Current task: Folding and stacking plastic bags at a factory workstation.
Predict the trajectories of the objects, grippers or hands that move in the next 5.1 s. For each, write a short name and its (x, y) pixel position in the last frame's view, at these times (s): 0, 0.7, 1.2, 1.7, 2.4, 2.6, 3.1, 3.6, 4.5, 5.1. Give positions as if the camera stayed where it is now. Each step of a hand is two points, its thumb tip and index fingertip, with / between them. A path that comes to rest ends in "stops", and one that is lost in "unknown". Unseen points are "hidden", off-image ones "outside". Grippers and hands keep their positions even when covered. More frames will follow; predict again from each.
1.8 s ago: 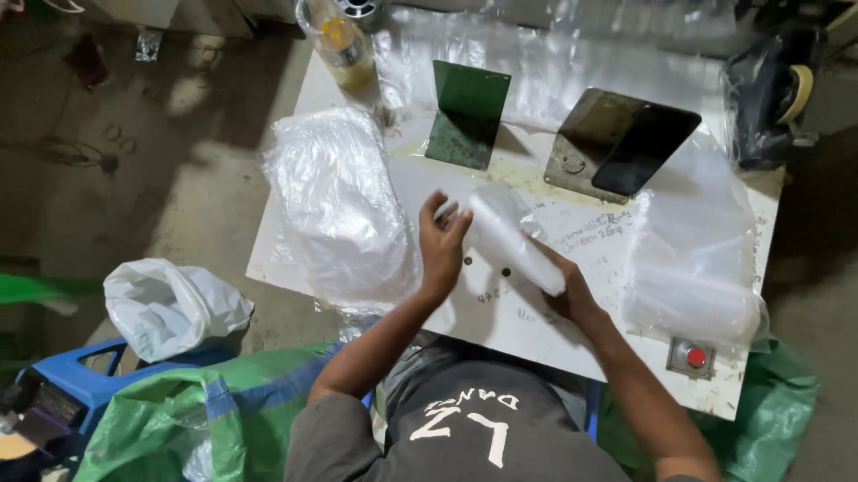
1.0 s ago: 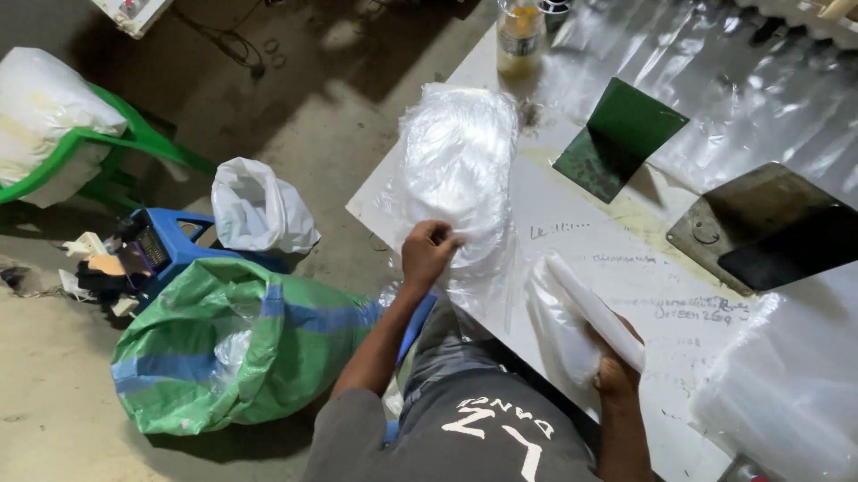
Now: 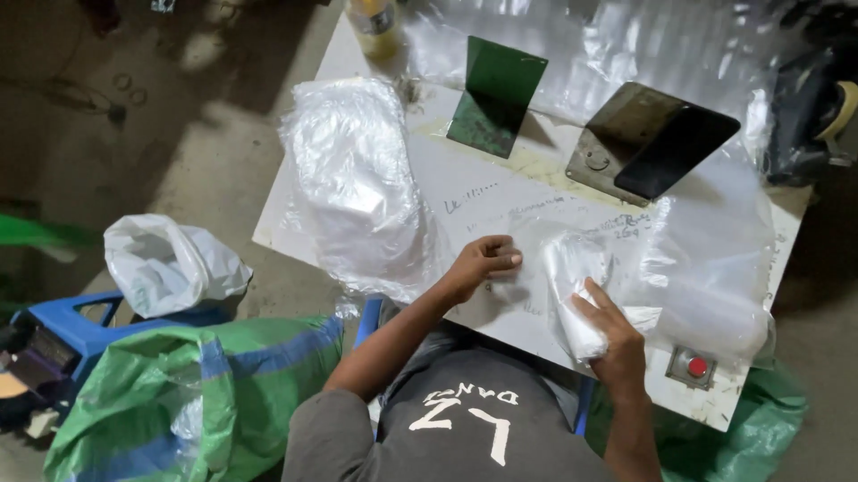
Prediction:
stack of translucent plastic bags: (579, 295) (575, 287) (549, 280) (564, 278) (536, 246) (526, 248) (539, 229) (524, 235) stops
stack of translucent plastic bags: (711, 261) (711, 261) (711, 261) (711, 261) (711, 261) (711, 261) (711, 261) (711, 261) (660, 300) (530, 402)
clear plastic wrapper bag: (550, 261) (554, 262) (546, 266) (524, 234) (544, 246) (549, 250) (579, 224) (562, 246) stops
left hand: (516, 251)/(515, 242) (522, 245)/(516, 242) (512, 243)/(524, 226) (565, 302)/(565, 301) (560, 313)/(569, 305) (520, 233)/(529, 204) (517, 230)/(520, 193) (508, 227)/(510, 197) (614, 317)/(639, 283) (500, 368)/(498, 384)
right hand: (577, 323)/(572, 299) (590, 304)/(604, 289) (559, 286)/(556, 268) (561, 271)/(557, 263) (575, 232)/(532, 234) (571, 223)/(526, 216) (485, 214)/(493, 177) (628, 262)/(632, 237) (647, 366)/(690, 337) (551, 395)/(495, 357)

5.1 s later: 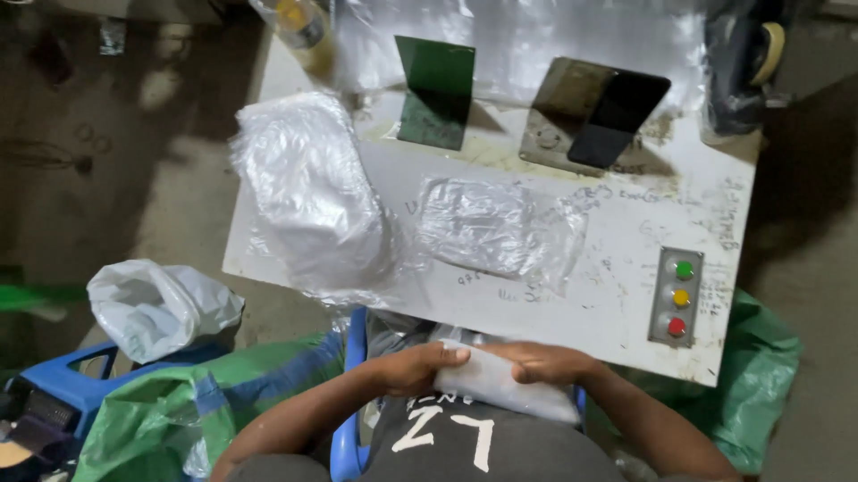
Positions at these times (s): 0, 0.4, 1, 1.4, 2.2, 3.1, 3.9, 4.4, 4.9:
stack of translucent plastic bags: (480, 228) (480, 228) (480, 228) (484, 238) (492, 258) (502, 305) (540, 286) (506, 289) (498, 268)
stack of translucent plastic bags: (507, 382) (471, 374) (490, 252) (492, 228) (493, 230) (506, 291) (548, 279) (514, 278) (505, 267)
clear plastic wrapper bag: hidden hidden hidden hidden hidden (350, 225) (514, 239) (532, 247) (498, 241)
left hand: (470, 354)/(472, 369) (489, 355)/(510, 334) (451, 237)/(444, 220) (466, 219)/(464, 187) (465, 214)/(436, 179) (372, 235)/(371, 238) (479, 234)/(469, 238) (486, 253)/(488, 244) (464, 244)/(470, 212)
right hand: (517, 372)/(467, 343) (517, 386)/(463, 346) (509, 277)/(509, 248) (430, 234)/(434, 201) (512, 218)/(508, 209) (548, 281)/(529, 279) (558, 318)/(560, 281) (548, 322)/(526, 259) (535, 290)/(519, 260)

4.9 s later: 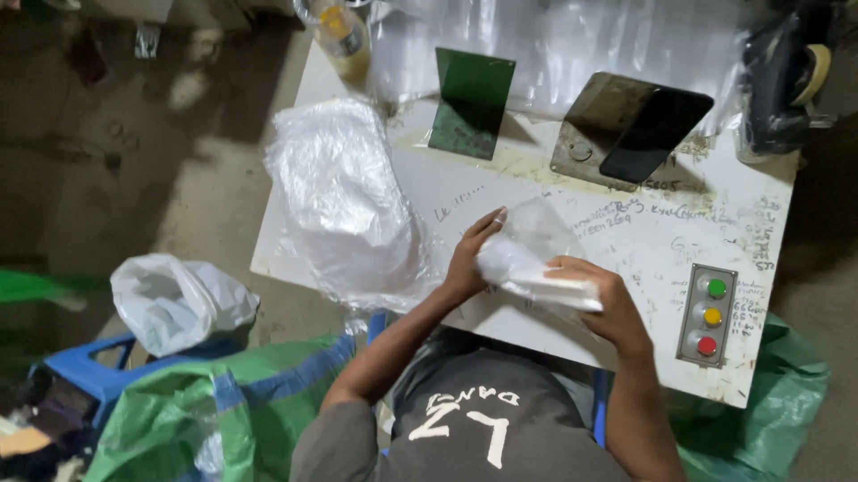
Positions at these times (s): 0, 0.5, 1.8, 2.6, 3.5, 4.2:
stack of translucent plastic bags: (534, 274) (564, 265) (533, 266) (522, 306) (511, 315) (456, 216)
stack of translucent plastic bags: (536, 274) (564, 265) (533, 267) (522, 306) (511, 314) (455, 217)
clear plastic wrapper bag: (534, 248) (536, 230) (557, 267) (522, 301) (516, 310) (455, 217)
left hand: (498, 249)/(507, 218) (557, 260)/(559, 254) (513, 260)/(524, 229) (531, 271)/(536, 251) (519, 283)/(515, 277) (455, 235)/(449, 228)
right hand: (570, 298)/(554, 268) (565, 256)/(579, 242) (506, 245)/(529, 209) (551, 261)/(551, 258) (575, 274)/(573, 271) (849, 82)/(825, 104)

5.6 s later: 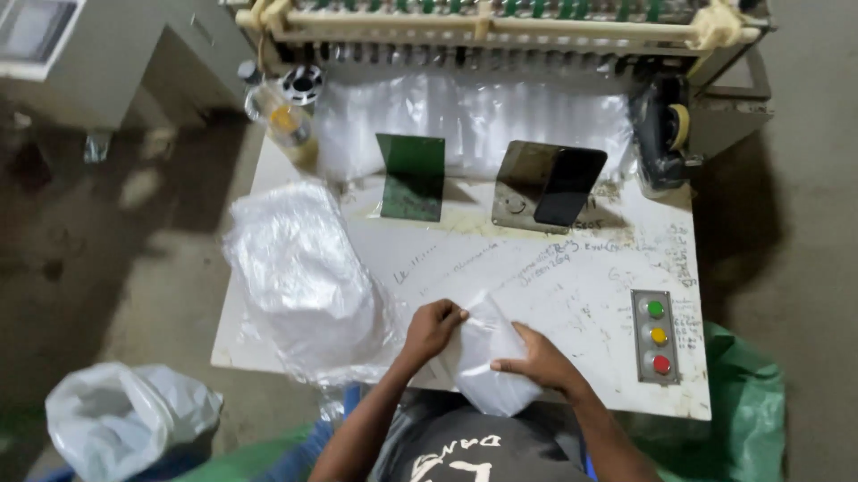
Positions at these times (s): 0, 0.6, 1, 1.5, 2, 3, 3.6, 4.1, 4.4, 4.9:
stack of translucent plastic bags: (491, 359) outside hidden hidden hidden hidden hidden hidden hidden hidden
stack of translucent plastic bags: (491, 359) outside hidden hidden hidden hidden hidden hidden hidden hidden
clear plastic wrapper bag: (491, 359) outside hidden hidden hidden hidden hidden hidden hidden hidden
stack of translucent plastic bags: (395, 120) (395, 120) (395, 120) (395, 120) (399, 117) (452, 233) (481, 325) (487, 292) (475, 288) (470, 282)
stack of translucent plastic bags: (556, 120) (556, 120) (556, 120) (556, 120) (545, 113) (617, 251) (611, 269) stops
left hand: (467, 310)/(460, 318) (485, 315)/(483, 316) (483, 308)/(474, 319) (373, 213)/(369, 203) (333, 121)/(357, 149) (438, 259)/(417, 236) (455, 309)/(452, 316) (462, 299)/(464, 291) (448, 322)/(450, 316) (428, 266)/(412, 257)
right hand: (486, 368)/(496, 335) outside (674, 440)/(675, 441) (641, 243)/(649, 231) (572, 128)/(619, 121) (573, 336)/(578, 273) (540, 300)/(524, 306) (512, 309)/(507, 288) (513, 331)/(521, 295) (486, 316)/(480, 289)

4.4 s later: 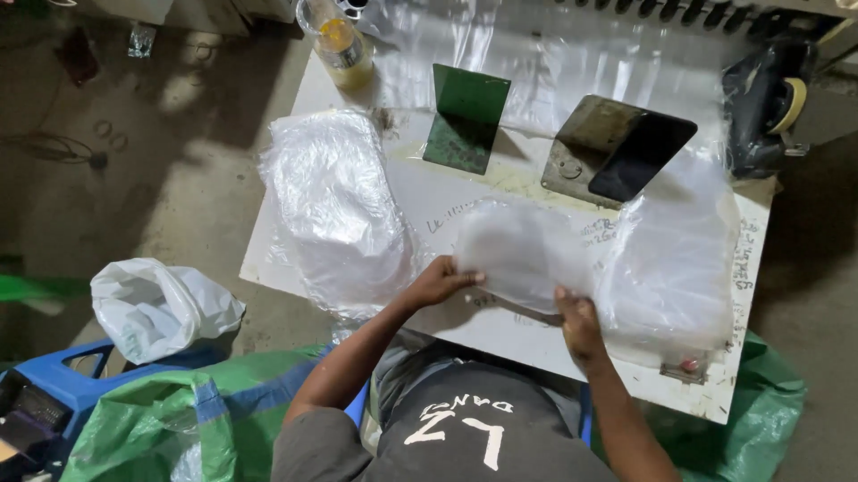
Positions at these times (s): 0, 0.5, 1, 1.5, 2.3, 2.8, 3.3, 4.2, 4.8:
stack of translucent plastic bags: (520, 257) (516, 250) (500, 277) (498, 305) (552, 303) (616, 301) (536, 272) (531, 262) (497, 246)
clear plastic wrapper bag: hidden hidden hidden (321, 273) (535, 265) (539, 269) (530, 267) (529, 264) (506, 248)
left hand: (482, 285)/(484, 279) (474, 225)/(456, 212) (502, 270)/(492, 251) (369, 252)/(364, 257) (486, 247)/(490, 243) (494, 247)/(491, 241) (497, 263)/(497, 249) (565, 355)/(567, 350) (512, 258)/(504, 213)
right hand: (549, 307)/(564, 271) (523, 286)/(521, 258) (518, 299)/(513, 283) (510, 295)/(519, 281) (558, 326)/(552, 304) (610, 320)/(623, 298) (549, 314)/(560, 281) (528, 264)/(559, 227) (595, 222)/(583, 207)

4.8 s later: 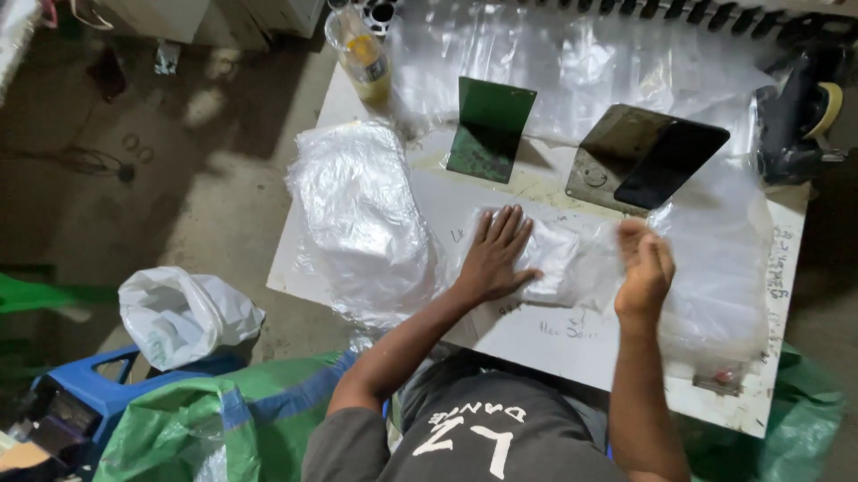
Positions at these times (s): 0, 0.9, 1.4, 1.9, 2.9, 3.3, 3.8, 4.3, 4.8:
stack of translucent plastic bags: (530, 257) (541, 245) (541, 245) (541, 245) (541, 245) (541, 245) (543, 263) (545, 279) (527, 320)
stack of translucent plastic bags: (711, 268) (701, 274) (675, 285) (595, 381) (543, 323) (536, 256) (543, 250) (549, 258) (534, 302)
clear plastic wrapper bag: (550, 261) (593, 260) (593, 260) (593, 260) (593, 260) (593, 260) (593, 260) (542, 267) (516, 334)
left hand: (541, 268)/(531, 223) (508, 236)/(502, 200) (602, 300)/(574, 231) (562, 379)/(562, 397) (484, 277)/(516, 262) (498, 252)/(491, 227) (524, 252)/(516, 223) (522, 251)/(492, 216) (440, 269)/(430, 254)
right hand: (628, 232)/(613, 217) (729, 241)/(746, 225) (700, 279)/(705, 258) (663, 405)/(679, 337) (575, 322)/(572, 319) (567, 281)/(575, 256) (510, 246)/(520, 215) (570, 251)/(571, 245) (540, 314)/(538, 289)

